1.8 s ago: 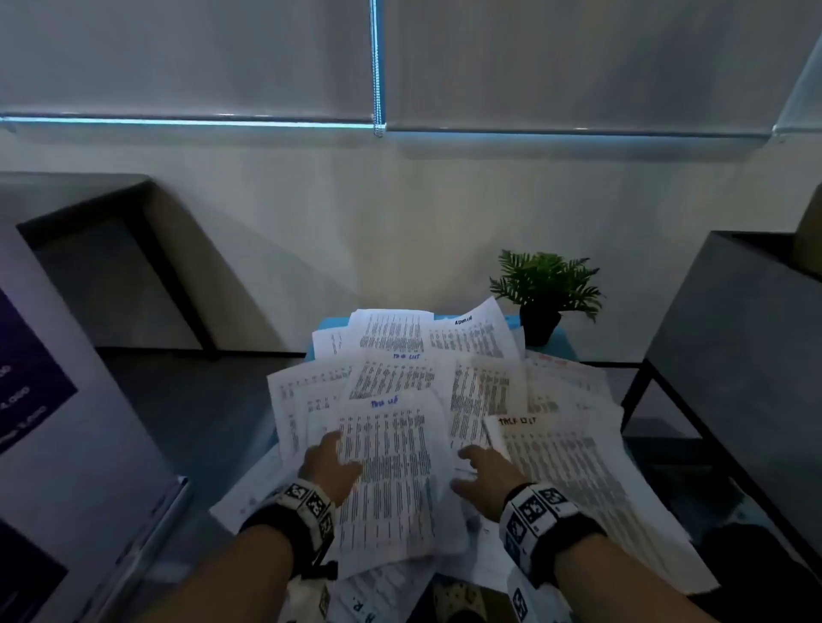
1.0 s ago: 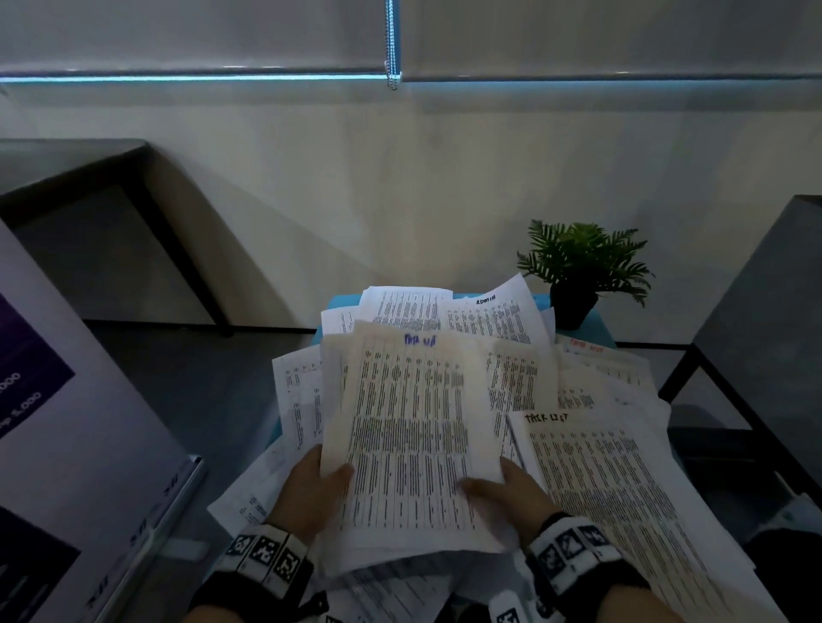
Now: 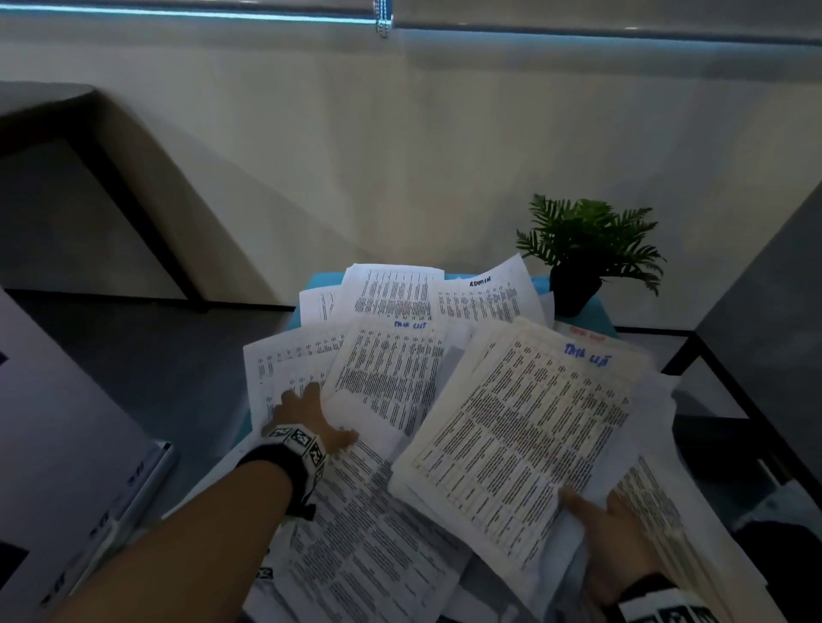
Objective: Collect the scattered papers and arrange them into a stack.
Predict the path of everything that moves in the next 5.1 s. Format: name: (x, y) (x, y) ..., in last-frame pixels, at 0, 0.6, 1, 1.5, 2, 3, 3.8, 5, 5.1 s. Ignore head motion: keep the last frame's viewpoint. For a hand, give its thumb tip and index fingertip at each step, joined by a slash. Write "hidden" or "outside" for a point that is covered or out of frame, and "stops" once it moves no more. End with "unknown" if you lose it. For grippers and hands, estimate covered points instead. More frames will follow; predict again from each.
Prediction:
stack of printed papers: (520, 443) (532, 447) (611, 431) (553, 392) (511, 429) (538, 413) (452, 422) (445, 416) (445, 419)
printed sheets marked H.R.: (366, 527) (366, 527) (384, 440) (417, 406) (495, 416) (547, 393) hidden hidden hidden
printed sheet with blue TASK LIST heading: (385, 375) (385, 375) (385, 375) (385, 375) (385, 375) (380, 395) (472, 437) (507, 413) (509, 422)
printed sheets with black TASK LIST heading: (668, 527) (668, 527) (668, 527) (668, 527) (668, 527) (668, 527) (668, 527) (668, 527) (643, 522)
left hand: (358, 436)/(316, 389) (375, 484)/(385, 425) (348, 386)/(346, 384) (363, 402)/(362, 400) (446, 417)/(427, 395) (339, 406)/(295, 382) (372, 422)/(374, 413) (414, 467)/(395, 417) (414, 464)/(393, 421)
right hand: (556, 481)/(564, 482) (562, 501)/(562, 493) (614, 472)/(628, 473) (529, 457)/(524, 459) (573, 424)/(543, 435) (579, 466)/(578, 467) (536, 475)/(522, 472) (629, 511)/(709, 469) (654, 508)/(697, 469)

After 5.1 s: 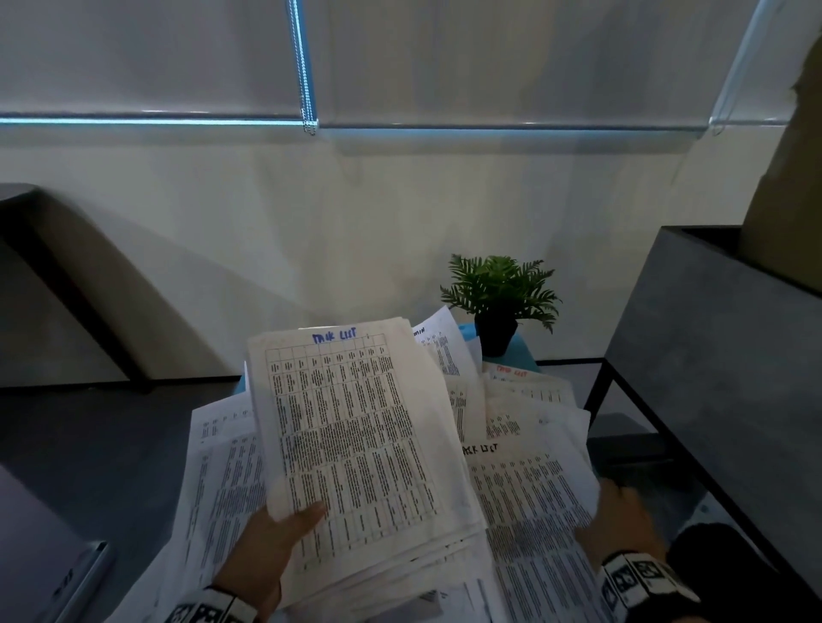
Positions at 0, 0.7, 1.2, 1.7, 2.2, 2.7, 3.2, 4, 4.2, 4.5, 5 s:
stack of printed papers: (366, 462) (341, 475) (354, 488) (332, 471) (271, 460) (292, 467) (362, 472) (291, 452) (297, 450) (301, 456) (351, 482)
printed sheet with blue TASK LIST heading: (353, 443) (327, 463) hidden hidden hidden hidden hidden hidden hidden hidden hidden
printed sheets with black TASK LIST heading: (533, 527) (570, 425) (334, 481) (306, 454) (262, 440) (279, 447) (326, 358) (258, 349) (263, 347) (267, 348) hidden
printed table sheet: hidden hidden hidden (442, 411) (415, 439) (452, 370) (358, 475) (297, 446) (302, 444) (304, 450) hidden
printed table sheet: hidden hidden (536, 473) (536, 473) (536, 473) (536, 473) (536, 473) (498, 489) (500, 491) (512, 458) (416, 406)
left hand: (334, 505)/(323, 472) (305, 518)/(306, 502) (303, 537)/(321, 525) (276, 515)/(280, 493) (226, 508)/(212, 491) (255, 506)/(247, 484) (315, 515)/(326, 520) (262, 505)/(255, 480) (267, 505)/(259, 481) (268, 508)/(265, 485) (332, 508)/(344, 499)
right hand: (571, 521)/(602, 480) (638, 411)/(634, 428) (428, 460)/(432, 465) (401, 445)/(410, 424) (454, 476)/(477, 437) (501, 431)/(493, 441) (427, 515)/(444, 491) (523, 538)/(567, 506) (533, 533)/(573, 505) (577, 467)/(589, 469) (488, 449)/(487, 435)

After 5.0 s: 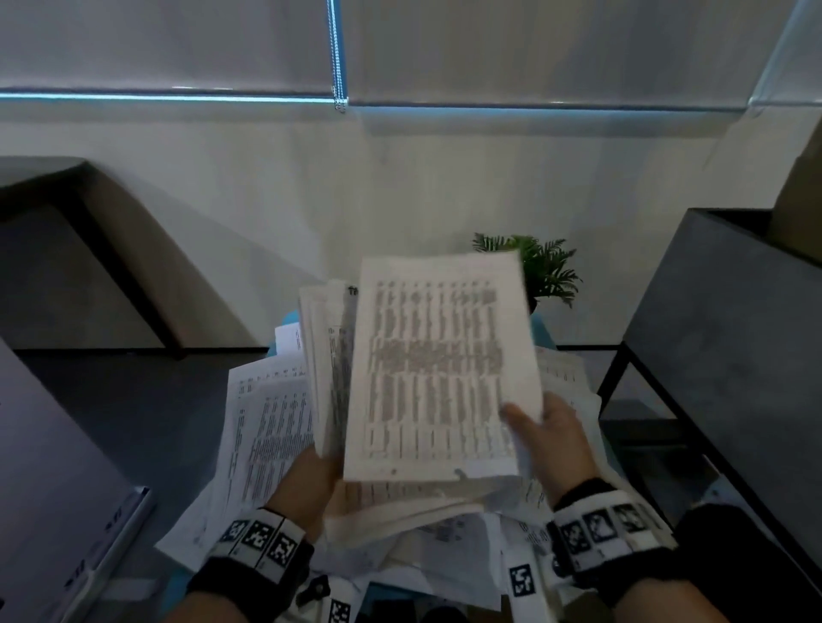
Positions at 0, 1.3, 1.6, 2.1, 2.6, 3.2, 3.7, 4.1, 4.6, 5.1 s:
stack of printed papers: (379, 430) (356, 412) (358, 413) (386, 424) (431, 433) (484, 407) (464, 420) (464, 422) (477, 428) (429, 442)
printed sheets with black TASK LIST heading: hidden (335, 313) (333, 312) (373, 307) hidden hidden hidden hidden hidden hidden
printed table sheets: hidden (520, 435) (538, 423) (517, 347) (449, 406) (495, 382) (475, 395) (472, 400) (489, 404) hidden
printed table sheets: (272, 443) (272, 443) (272, 443) (272, 443) (272, 443) (272, 443) (297, 446) (299, 445) (265, 350) (394, 406)
left hand: (362, 452)/(372, 445) (319, 456)/(314, 435) (316, 458)/(314, 438) (349, 462)/(346, 436) (362, 473)/(371, 454) (312, 445)/(303, 434) (289, 490)/(226, 446) (267, 484)/(254, 470) (246, 400)/(243, 390) (354, 434)/(339, 428)
right hand: (506, 406)/(505, 394) (539, 465)/(561, 465) (573, 452)/(571, 458) (562, 409)/(560, 385) (491, 447)/(491, 428) (514, 446)/(516, 443) (492, 458)/(495, 464) (496, 458)/(505, 467) (504, 459)/(509, 459) (467, 447)/(461, 449)

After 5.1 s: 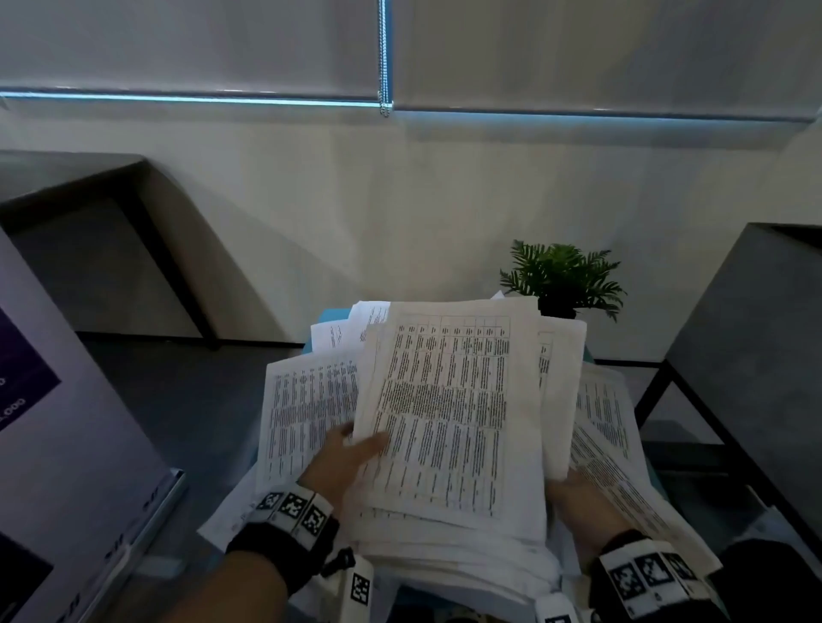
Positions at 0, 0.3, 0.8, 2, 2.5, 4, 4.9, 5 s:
stack of printed papers: (469, 450) (458, 445) (483, 421) (474, 445) (477, 438) (553, 419) (444, 440) (449, 420)
printed table sheets: (450, 411) (441, 415) (469, 384) hidden hidden hidden hidden hidden
printed table sheet: (311, 414) (311, 414) (325, 409) (449, 395) (467, 421) (556, 407) hidden hidden
printed table sheet: hidden hidden (372, 518) (372, 518) (372, 518) (418, 367) (433, 432) (435, 415)
left hand: (393, 435)/(376, 428) (398, 453)/(398, 434) (322, 446)/(276, 427) (386, 406)/(386, 408) (424, 461)/(420, 443) (362, 357)/(371, 335) (393, 415)/(384, 412) (387, 426)/(393, 426)
right hand: (510, 458)/(501, 459) (492, 476)/(498, 452) (523, 461)/(532, 447) (511, 465)/(511, 456) (535, 457)/(521, 453) (569, 471)/(575, 462) (501, 479)/(501, 456) (507, 469)/(508, 450)

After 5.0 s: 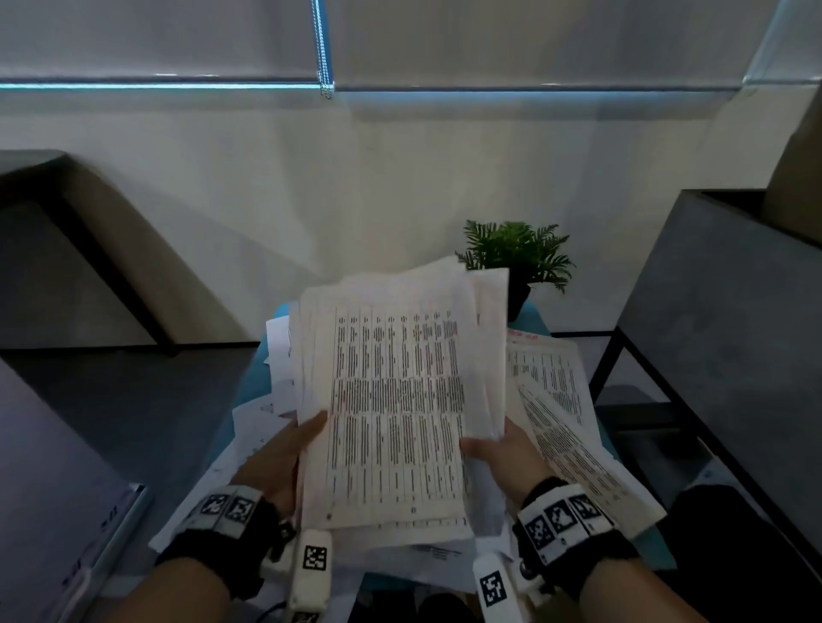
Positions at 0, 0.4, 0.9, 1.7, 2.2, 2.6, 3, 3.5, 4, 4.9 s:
stack of printed papers: (401, 405) (372, 396) (358, 398) (362, 422) (401, 402) (375, 393) (338, 395) (348, 399) (362, 422) (397, 388)
printed table sheet: (392, 401) (372, 393) (358, 390) (336, 396) hidden hidden hidden hidden hidden hidden
printed table sheet: (578, 452) (578, 452) (554, 476) (440, 358) (392, 394) (376, 372) (338, 368) (345, 379) (359, 424) hidden
printed sheet marked ADMIN: hidden (479, 404) (479, 404) (479, 404) (479, 404) (479, 404) (463, 410) (526, 352) (441, 275) (401, 351)
left hand: (337, 416)/(346, 416) (327, 442)/(329, 430) (319, 445)/(316, 431) (351, 459)/(348, 452) (325, 455)/(331, 448) (334, 443)/(332, 433) (308, 442)/(304, 437) (314, 452)/(311, 444) (343, 453)/(340, 441) (316, 402)/(356, 423)
right hand: (460, 446)/(460, 427) (503, 443)/(519, 421) (584, 461)/(596, 450) (520, 370)/(517, 365) (448, 448)/(453, 439) (452, 412)/(454, 417) (505, 439)/(529, 411) (616, 371)/(608, 380) (524, 356)/(510, 349) (455, 430)/(455, 413)

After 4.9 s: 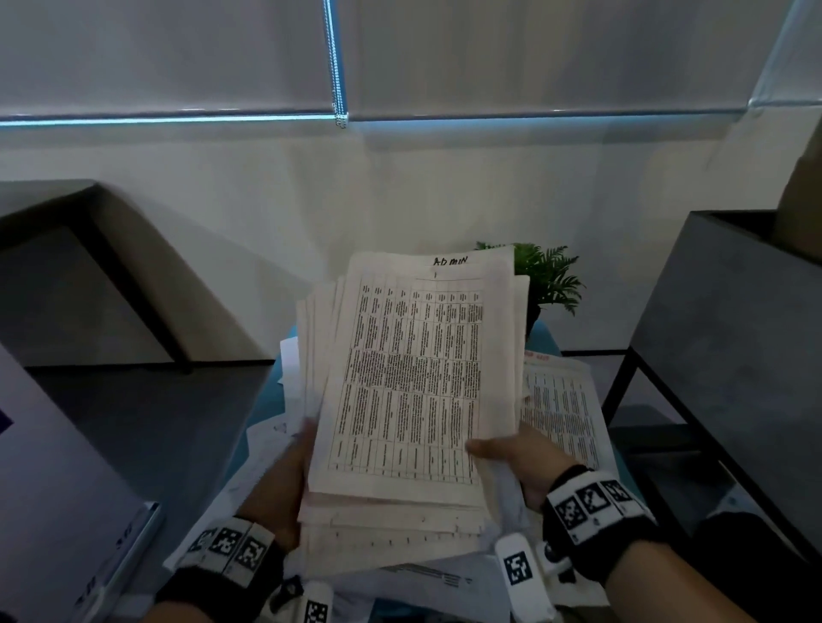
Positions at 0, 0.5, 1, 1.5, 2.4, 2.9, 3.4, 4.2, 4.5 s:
stack of printed papers: (408, 411) (398, 418) (362, 419) (362, 419) (395, 438) (413, 421) (425, 422) (471, 417) (473, 420)
printed sheet marked ADMIN: (414, 379) (398, 388) (364, 391) (358, 390) (387, 295) hidden hidden hidden hidden
printed table sheets: (561, 411) (561, 411) (548, 424) (574, 371) (412, 399) (424, 386) (440, 389) (489, 390) (492, 393)
printed table sheet: (231, 501) (231, 501) (231, 501) (231, 501) (231, 501) (231, 501) (231, 501) (231, 501) (211, 481)
left hand: (330, 425)/(368, 446) (354, 458)/(350, 436) (337, 456)/(334, 443) (333, 457)/(327, 442) (355, 453)/(349, 469) (367, 465)/(375, 455) (356, 422)/(370, 423) (216, 566)/(197, 523) (204, 492)/(200, 498)
right hand: (466, 453)/(467, 436) (477, 433)/(481, 423) (561, 453)/(601, 438) (652, 395)/(648, 406) (474, 409)/(479, 382) (464, 426)/(500, 396) (481, 460)/(479, 457) (507, 466)/(517, 454) (508, 463)/(514, 453)

